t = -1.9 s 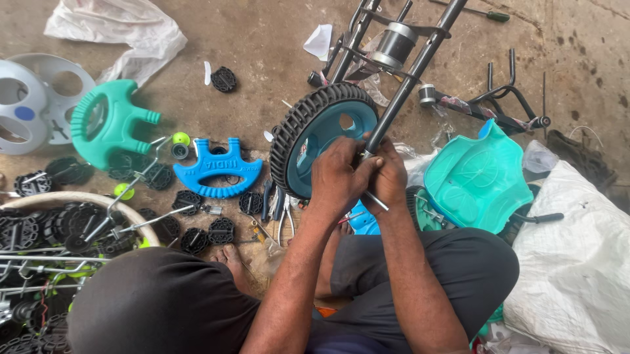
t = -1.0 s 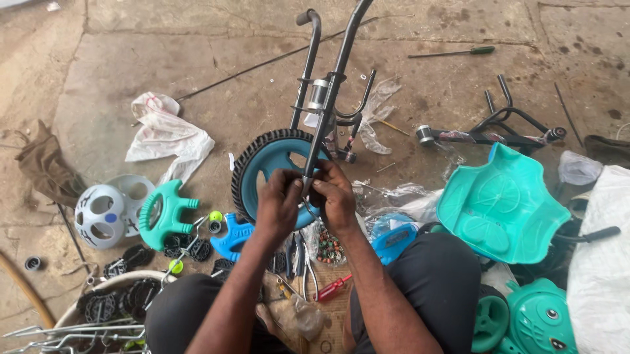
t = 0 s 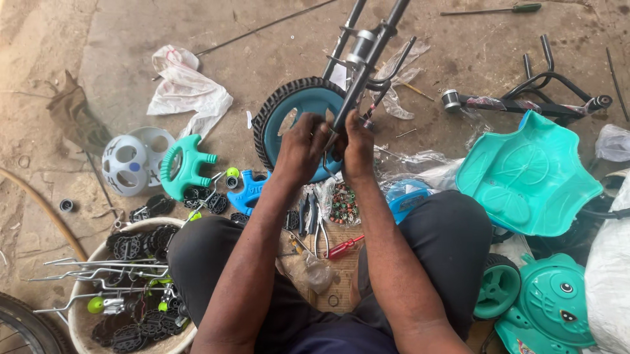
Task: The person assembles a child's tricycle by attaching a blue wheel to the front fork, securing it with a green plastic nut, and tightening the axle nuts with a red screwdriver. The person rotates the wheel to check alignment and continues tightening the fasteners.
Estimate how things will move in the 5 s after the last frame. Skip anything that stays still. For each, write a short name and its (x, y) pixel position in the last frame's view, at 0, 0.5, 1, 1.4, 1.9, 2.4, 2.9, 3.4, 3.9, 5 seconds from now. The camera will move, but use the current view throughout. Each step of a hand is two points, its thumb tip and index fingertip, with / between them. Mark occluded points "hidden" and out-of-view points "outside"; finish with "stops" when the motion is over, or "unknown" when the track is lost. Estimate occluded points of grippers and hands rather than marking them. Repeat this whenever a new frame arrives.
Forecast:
tricycle frame and fork with blue wheel: (323, 110) (318, 107) (304, 128) (299, 127) (290, 128) (290, 129) (290, 128) (286, 123) (288, 126) (306, 118)
left hand: (322, 128)/(320, 126) (323, 129)/(311, 125) (302, 149)/(314, 152) (294, 148)/(307, 150) (302, 150)/(308, 154) (295, 155)/(313, 155) (292, 153)/(310, 152) (290, 152)/(308, 151) (291, 153)/(308, 154) (311, 144)/(322, 155)
right hand: (355, 115)/(331, 128) (340, 111)/(329, 123) (354, 121)/(350, 127) (356, 168)/(349, 157) (303, 139)/(291, 135) (300, 152)/(295, 149) (296, 155)/(299, 152) (295, 145)/(302, 142) (313, 148)/(278, 125) (376, 58)/(391, 49)

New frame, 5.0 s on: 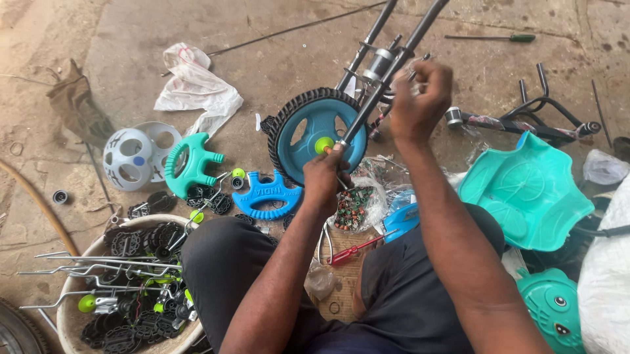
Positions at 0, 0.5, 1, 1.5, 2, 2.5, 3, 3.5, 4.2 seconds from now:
tricycle frame and fork with blue wheel: (333, 120) (345, 132) (336, 133) (346, 120) (360, 79) (317, 67) (317, 103) (328, 110) (320, 80)
left hand: (336, 144)/(344, 156) (371, 164)/(355, 140) (310, 123)/(316, 121) (320, 119)/(322, 109) (323, 124)/(315, 122) (335, 134)/(318, 104) (237, 155)/(211, 138) (310, 139)/(286, 106) (346, 79)/(302, 77)
right hand: (402, 69)/(416, 61) (351, 50)/(358, 41) (424, 110)/(423, 113) (380, 135)/(386, 121) (382, 77)/(398, 43) (362, 69)/(372, 10) (349, 104)/(340, 38) (353, 110)/(338, 66) (359, 101)/(354, 100)

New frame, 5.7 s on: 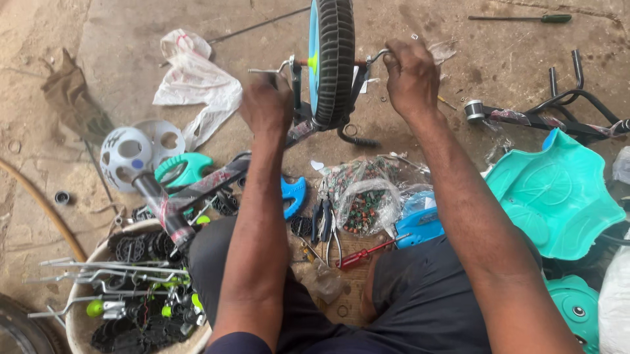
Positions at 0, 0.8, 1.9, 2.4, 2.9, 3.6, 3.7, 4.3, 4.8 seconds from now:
tricycle frame and fork with blue wheel: (330, 79) (336, 87) (336, 93) (339, 94) (339, 96) (336, 97) stops
red screwdriver: (364, 253) (352, 262) (306, 197) (308, 175) (308, 169) (307, 171) (311, 172) (303, 180) (307, 173)
left hand: (284, 73)/(277, 73) (299, 85)/(300, 73) (304, 82)/(300, 75) (300, 89)/(295, 78) (299, 90)/(295, 78) (300, 90)/(298, 84) (299, 91)/(299, 84) (299, 99)/(304, 86) (298, 100)/(304, 89)
right hand: (383, 59)/(388, 45) (362, 241)/(374, 231) (293, 231)/(307, 197) (299, 203)/(317, 165) (301, 193)/(313, 168) (319, 177)/(297, 178) (322, 179)/(301, 179) (303, 206)/(304, 185) (291, 198)/(311, 180)

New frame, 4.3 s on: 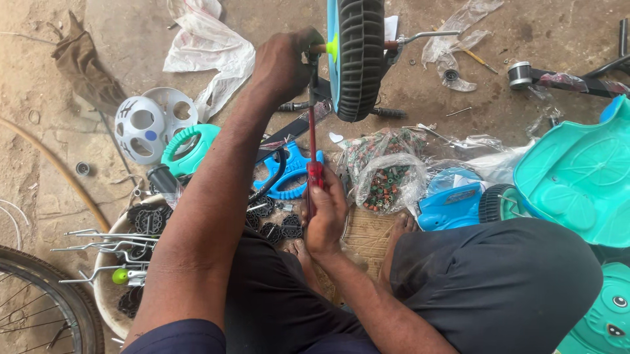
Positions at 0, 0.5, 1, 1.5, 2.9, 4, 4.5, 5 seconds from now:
red screwdriver: (314, 165) (318, 158) (322, 161) (318, 160) (321, 156) (324, 159) (325, 154) (321, 152)
right hand: (316, 189)/(317, 164) (302, 180)/(324, 159) (337, 167)/(306, 167) (324, 169)/(307, 168) (338, 163)/(313, 154) (335, 164)/(317, 160) (335, 165)/(322, 160) (313, 177)/(328, 149)

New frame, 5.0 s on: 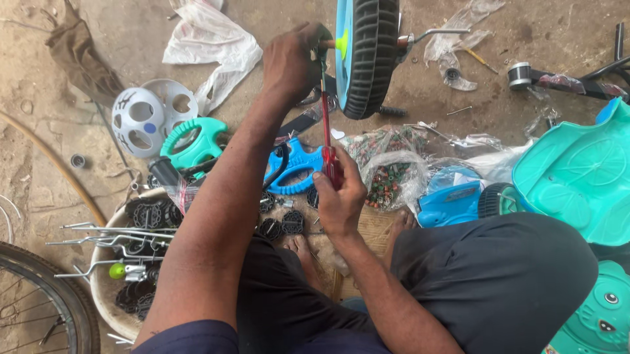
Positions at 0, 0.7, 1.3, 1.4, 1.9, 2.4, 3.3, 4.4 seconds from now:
red screwdriver: (328, 149) (326, 155) (320, 147) (311, 172) (389, 154) (359, 170) (372, 222) (322, 154)
left hand: (317, 51)/(326, 41) (323, 61)/(328, 53) (318, 96)/(327, 100) (282, 73)/(289, 78) (317, 120)/(291, 134) (315, 123)/(297, 134) (310, 103)/(301, 93) (316, 56)/(325, 48)
right hand: (319, 174)/(334, 146) (333, 174)/(322, 165) (310, 176)/(309, 147) (296, 186)/(292, 162) (376, 166)/(388, 140) (364, 181)/(360, 160) (379, 219)/(379, 209) (309, 175)/(322, 153)

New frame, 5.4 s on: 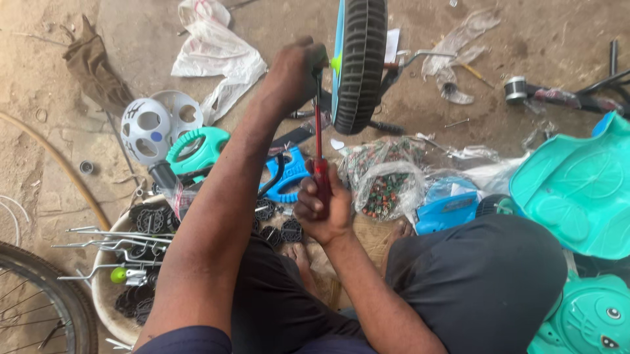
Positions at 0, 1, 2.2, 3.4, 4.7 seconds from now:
red screwdriver: (320, 162) (318, 160) (323, 156) (326, 162) (391, 153)
left hand: (316, 60)/(322, 57) (314, 62)/(319, 61) (312, 63)/(320, 57) (311, 63)/(317, 61) (372, 199)/(371, 188)
right hand: (337, 162)/(311, 159) (324, 168)/(314, 160) (341, 167)/(317, 161) (341, 161)/(321, 158) (380, 172)/(385, 158)

